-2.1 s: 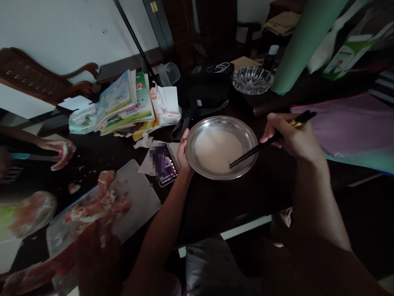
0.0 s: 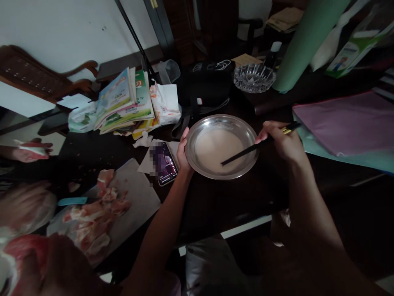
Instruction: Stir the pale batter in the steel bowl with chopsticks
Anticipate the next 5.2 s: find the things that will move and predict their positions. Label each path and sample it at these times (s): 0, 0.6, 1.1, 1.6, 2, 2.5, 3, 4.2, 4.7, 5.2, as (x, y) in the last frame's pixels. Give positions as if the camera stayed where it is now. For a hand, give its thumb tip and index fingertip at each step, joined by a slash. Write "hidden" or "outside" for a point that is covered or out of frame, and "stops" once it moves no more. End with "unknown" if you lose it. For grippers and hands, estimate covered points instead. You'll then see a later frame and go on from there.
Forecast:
pair of black chopsticks: (260, 144) (264, 132) (246, 140) (262, 145) (263, 139) (247, 143) (253, 147) (280, 140) (247, 138) (256, 143)
right hand: (263, 121)/(263, 139) (273, 112)/(266, 130) (248, 133)/(246, 140) (271, 124)/(265, 142) (274, 122)/(265, 137) (252, 134)/(250, 142) (261, 130)/(256, 144) (300, 116)/(283, 140) (248, 133)/(245, 141) (258, 132)/(251, 143)

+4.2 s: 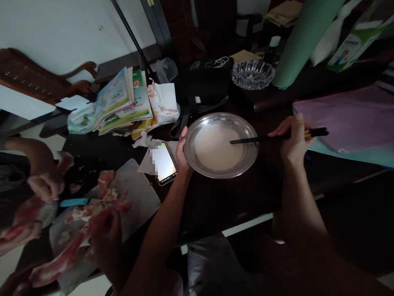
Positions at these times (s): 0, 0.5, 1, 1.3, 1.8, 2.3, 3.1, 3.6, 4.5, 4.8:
pair of black chopsticks: (279, 137) (245, 136) (255, 141) (267, 139) (263, 136) (263, 137) (259, 142) (256, 134) (254, 140) (264, 137)
right hand: (300, 113)/(282, 137) (247, 131)/(243, 139) (257, 130)/(250, 142) (277, 125)/(261, 142) (281, 121)/(267, 138) (277, 119)/(265, 138) (273, 130)/(272, 133) (274, 121)/(276, 122) (270, 120)/(267, 129) (275, 119)/(271, 130)

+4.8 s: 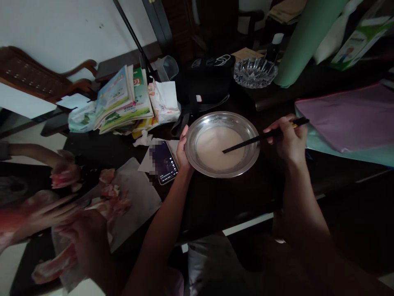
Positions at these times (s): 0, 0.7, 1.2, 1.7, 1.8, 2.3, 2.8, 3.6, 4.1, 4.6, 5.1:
pair of black chopsticks: (266, 136) (265, 137) (253, 137) (269, 134) (264, 138) (253, 137) (268, 136) (260, 139) (258, 134) (272, 136) (255, 137)

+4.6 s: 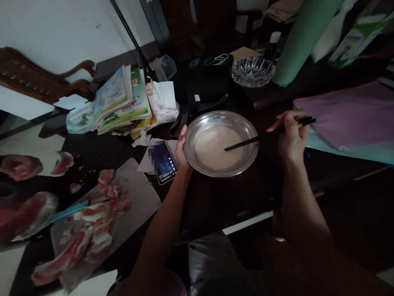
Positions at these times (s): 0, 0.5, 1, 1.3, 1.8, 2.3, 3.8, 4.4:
pair of black chopsticks: (270, 135) (253, 136) (266, 134) (264, 133) (253, 136) (267, 133) (259, 138) (256, 133)
right hand: (283, 115)/(274, 121) (274, 118)/(266, 121) (278, 116)/(269, 122) (278, 116)/(269, 122) (273, 117)/(265, 122) (278, 116)/(270, 122) (274, 118)/(266, 124) (271, 122)/(266, 124)

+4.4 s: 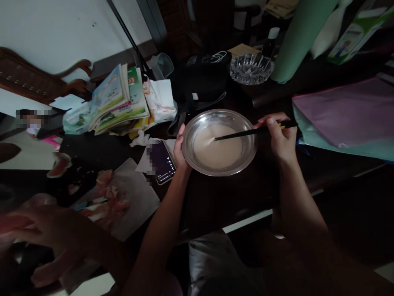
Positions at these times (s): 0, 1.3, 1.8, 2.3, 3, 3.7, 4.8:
pair of black chopsticks: (255, 132) (264, 132) (256, 136) (257, 130) (248, 134) (268, 134) (257, 132)
right hand: (270, 121)/(265, 122) (276, 116)/(268, 122) (272, 118)/(264, 123) (271, 118)/(266, 122) (267, 119)/(260, 125) (283, 113)/(271, 121) (274, 116)/(265, 124)

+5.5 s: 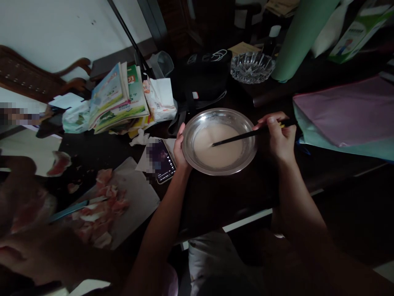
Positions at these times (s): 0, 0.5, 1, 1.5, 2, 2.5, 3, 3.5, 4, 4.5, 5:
pair of black chopsticks: (251, 134) (263, 132) (257, 136) (253, 132) (259, 130) (261, 131) (261, 130) (253, 132) (253, 137) (266, 134) (263, 130)
right hand: (273, 116)/(264, 124) (277, 114)/(268, 122) (274, 116)/(265, 123) (271, 117)/(263, 123) (275, 115)/(267, 122) (277, 115)/(268, 123) (277, 114)/(269, 122) (270, 118)/(263, 124) (269, 119)/(262, 125) (284, 114)/(276, 123) (280, 114)/(271, 122)

